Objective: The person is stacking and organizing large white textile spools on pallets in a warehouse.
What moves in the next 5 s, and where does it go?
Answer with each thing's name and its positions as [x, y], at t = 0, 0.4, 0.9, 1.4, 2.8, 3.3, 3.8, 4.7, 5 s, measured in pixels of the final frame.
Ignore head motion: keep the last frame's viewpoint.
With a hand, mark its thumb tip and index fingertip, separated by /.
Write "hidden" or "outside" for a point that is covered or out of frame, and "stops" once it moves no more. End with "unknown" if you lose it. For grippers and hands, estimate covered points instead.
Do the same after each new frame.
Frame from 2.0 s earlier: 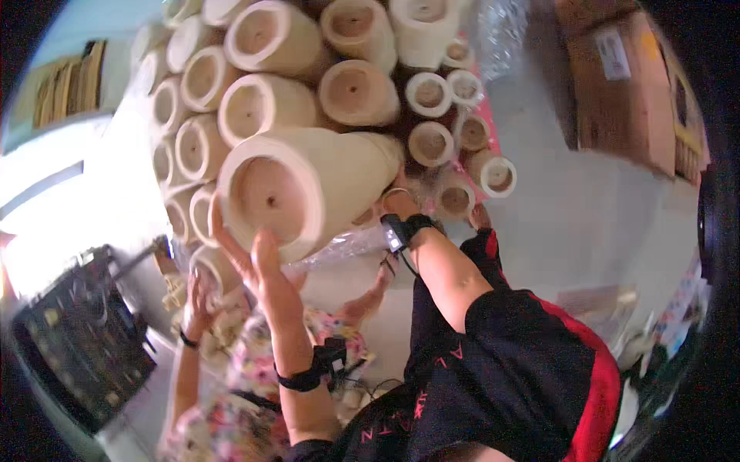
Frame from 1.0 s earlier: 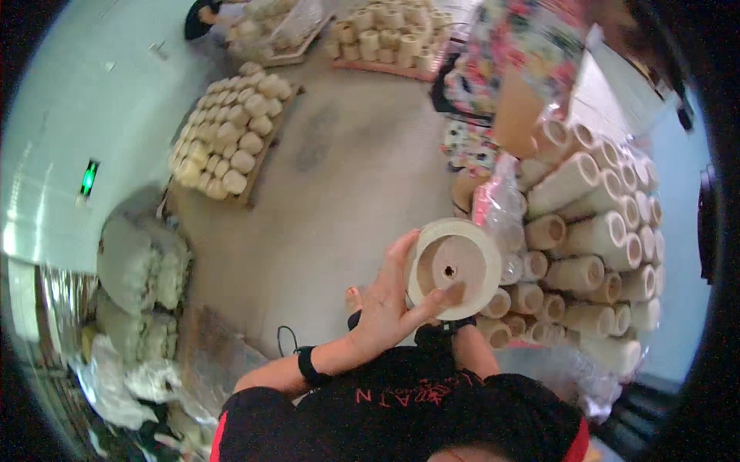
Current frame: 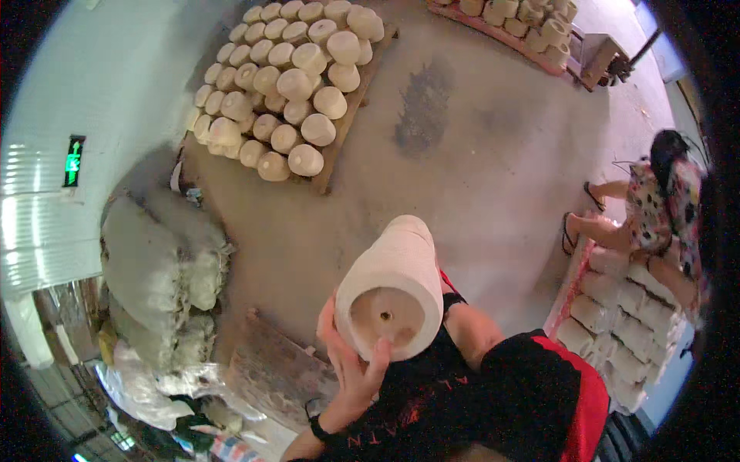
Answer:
cream cylindrical spool: [390, 300] [341, 212] [340, 187] [358, 176] [259, 111] [263, 105] stops
cream cylindrical spool: [401, 248] [359, 184] [355, 170] [359, 163] [337, 161] hidden hidden hidden hidden
cream cylindrical spool: [406, 231] [358, 158] [353, 150] [348, 147] hidden hidden hidden hidden hidden
cream cylindrical spool: [408, 221] [368, 163] [363, 157] hidden hidden hidden hidden hidden hidden
left hand: [387, 335]/[331, 296] [332, 229]/[291, 207] [330, 183]/[302, 174] [337, 172]/[328, 166] [282, 230]/[284, 221] [267, 230]/[270, 218] [269, 234]/[272, 224] [304, 131]/[283, 113] [302, 127]/[286, 110]
right hand: [419, 229]/[394, 235] [388, 179]/[372, 189] [381, 179]/[370, 186] [405, 189]/[398, 198] [280, 130]/[276, 91] [281, 127]/[269, 97] [283, 126]/[270, 97] [286, 117]/[274, 87] [286, 116]/[279, 84]

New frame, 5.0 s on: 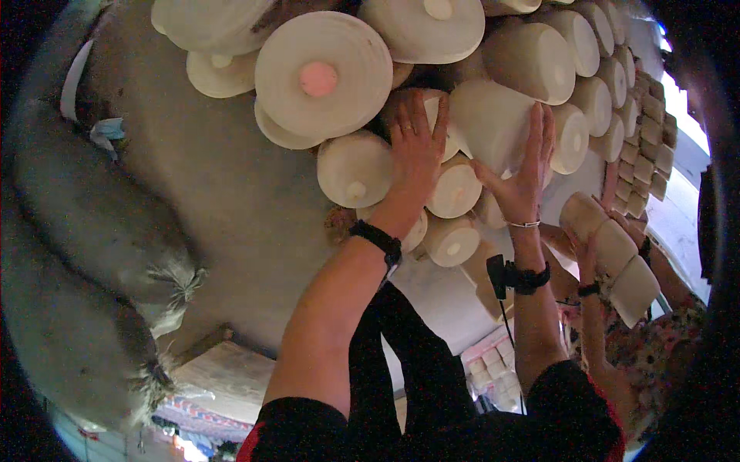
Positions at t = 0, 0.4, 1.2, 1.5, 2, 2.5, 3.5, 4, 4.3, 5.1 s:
cream cylindrical spool: [491, 125] [488, 119] [471, 114] [483, 116] [503, 133] stops
cream cylindrical spool: hidden hidden hidden hidden [497, 291] [492, 291] [429, 201] [432, 189] stops
cream cylindrical spool: hidden hidden hidden hidden [499, 280] [499, 280] [499, 280] [499, 280] [499, 280] [438, 350]
left hand: [441, 144]/[442, 96] [424, 142]/[437, 93] [419, 161]/[410, 96] [409, 220]/[418, 178] [366, 334]/[368, 309] [384, 345]/[381, 316] [372, 174]/[339, 143] [348, 164]/[317, 132] [296, 219]/[278, 191] [375, 321]/[384, 309]
right hand: [476, 160]/[535, 103] [472, 157]/[533, 97] [453, 159]/[493, 82] [447, 163]/[504, 97] [468, 300]/[513, 281] [466, 296]/[510, 283] [392, 181]/[399, 157] [438, 289]/[453, 281] [454, 261]/[488, 245] [437, 366]/[447, 294]

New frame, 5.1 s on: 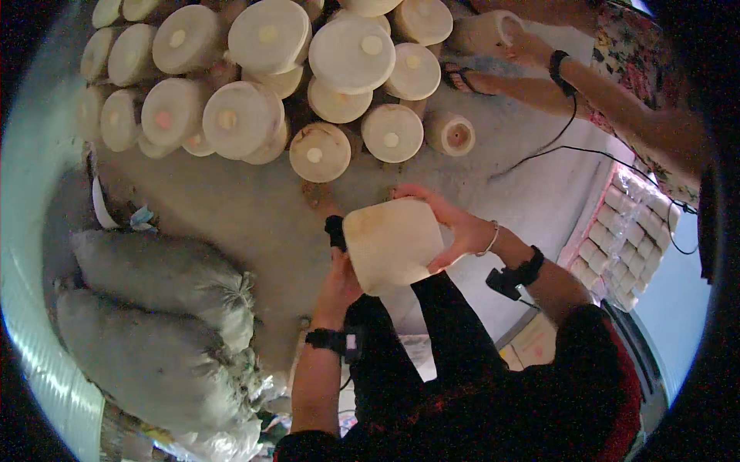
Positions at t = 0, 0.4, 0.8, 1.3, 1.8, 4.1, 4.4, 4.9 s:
cream cylindrical spool: [393, 244] [317, 162] [314, 141] stops
cream cylindrical spool: [450, 134] [450, 134] [450, 134] [450, 134] [441, 130] [400, 105] stops
left hand: [348, 245]/[369, 233] [306, 182]/[273, 168] [304, 158]/[275, 152] [314, 191]/[284, 180] [382, 288]/[374, 265] [370, 298]/[356, 281] [314, 322]/[303, 302] [363, 339]/[349, 322]
right hand: [425, 267]/[402, 185] [360, 177]/[362, 141] [340, 163]/[353, 125] [435, 149]/[451, 118] [433, 158]/[455, 112] [436, 258]/[435, 246] [452, 291]/[455, 278] [501, 268]/[498, 259]

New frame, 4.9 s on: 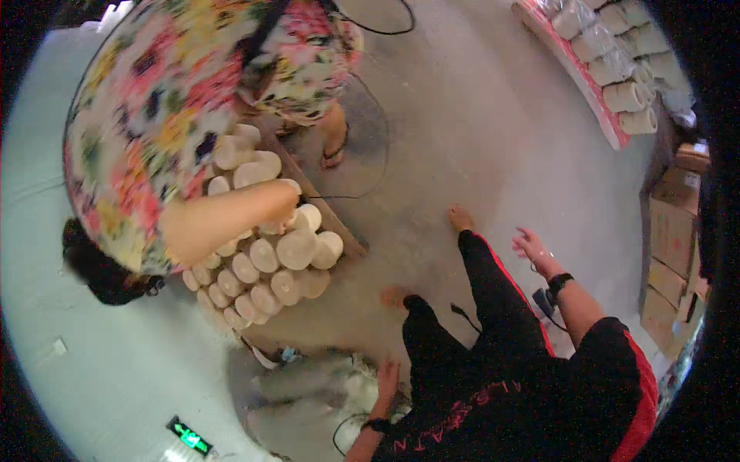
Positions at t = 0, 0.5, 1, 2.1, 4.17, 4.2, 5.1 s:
cream cylindrical spool: hidden hidden hidden [220, 95] [311, 96] stops
left hand: [395, 366]/[388, 358] [333, 277]/[326, 263] [427, 233]/[428, 236] [315, 4]/[304, 51] [324, 96]/[308, 90] [323, 96]/[307, 91] [252, 113]/[262, 126]
right hand: [512, 240]/[514, 229] [518, 172]/[523, 151] [483, 43]/[480, 36] [317, 25]/[303, 35] [268, 88]/[242, 93] [268, 88]/[242, 93] [272, 83]/[248, 89]

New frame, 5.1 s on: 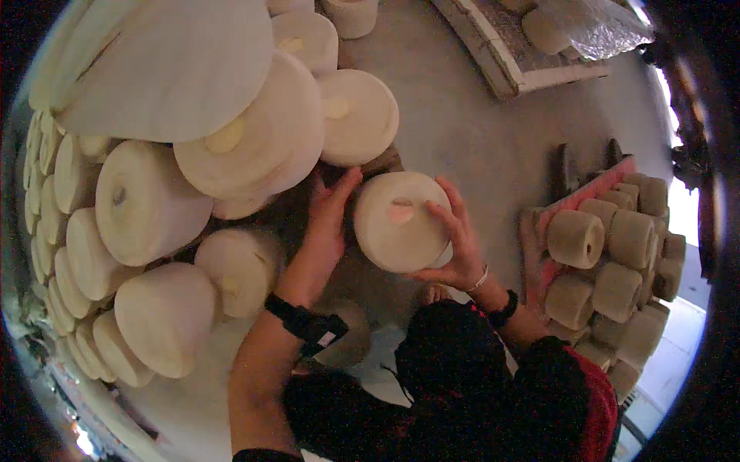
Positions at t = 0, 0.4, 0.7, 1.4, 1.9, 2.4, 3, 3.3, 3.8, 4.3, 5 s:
cream spool with pink mark: [402, 222] [395, 220] [377, 210] [382, 209] [370, 223] stops
cream spool with yellow mark: [237, 271] [237, 271] [237, 271] [237, 271] [237, 271] [237, 271] [238, 262] [271, 273] [283, 241] [277, 244] hidden
cream cylindrical spool: [165, 318] [165, 318] [165, 318] [165, 318] [165, 318] [165, 318] [167, 298] [165, 301] [170, 294] [179, 302] [272, 219]
left hand: [357, 175]/[332, 165] [347, 173]/[331, 165] [310, 197]/[328, 191] [322, 197]/[336, 194] [374, 272]/[351, 239] [216, 377]/[102, 318] [199, 322]/[120, 265] [199, 325]/[121, 270] [204, 318]/[129, 265] [211, 338]/[121, 268] [285, 273]/[280, 175]
right hand: [408, 275]/[428, 203] [403, 276]/[414, 203] [385, 267]/[397, 185] [403, 248]/[416, 171] [493, 240]/[490, 154] [295, 296]/[231, 245] [272, 277]/[211, 230] [317, 291]/[247, 253] [325, 256]/[264, 213] [312, 272]/[241, 218] [395, 198]/[405, 165]

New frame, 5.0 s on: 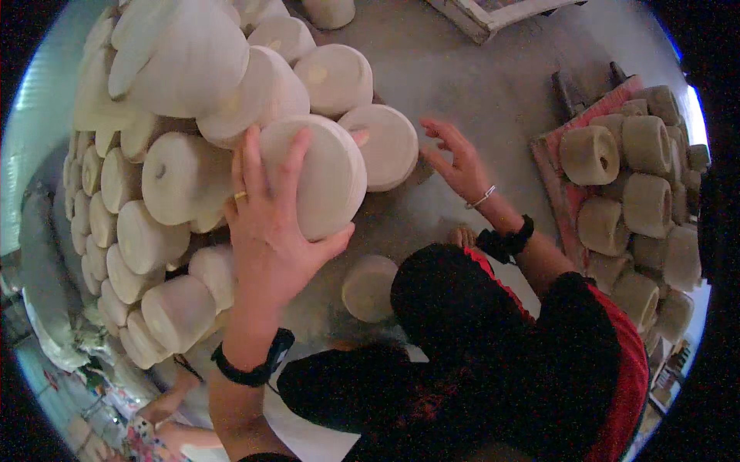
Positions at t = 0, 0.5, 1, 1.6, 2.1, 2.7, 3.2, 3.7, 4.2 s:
cream cylindrical spool: [370, 289] [370, 289] [370, 289] [370, 289] [373, 287] [368, 299] [357, 299] stops
cream cylindrical spool: [179, 312] [179, 312] [179, 312] [179, 312] [179, 312] [179, 312] [165, 311] [187, 374] [218, 356]
cream cylindrical spool: [215, 274] [215, 274] [215, 274] [215, 274] [215, 274] [215, 274] [215, 274] [227, 266] [260, 241]
left hand: [331, 229]/[308, 132] [352, 242]/[310, 143] [329, 312]/[317, 284] [299, 366]/[280, 321] [261, 308]/[265, 285] [219, 340]/[141, 318] [204, 320]/[140, 293] [215, 392]/[156, 366] [251, 378]/[184, 343]
right hand: [423, 152]/[425, 121] [426, 155]/[420, 128] [432, 248]/[417, 237] [437, 318]/[391, 268] [399, 324]/[367, 265] [405, 317]/[353, 284] [283, 301]/[215, 263] [269, 284]/[209, 272] [300, 261]/[236, 239]

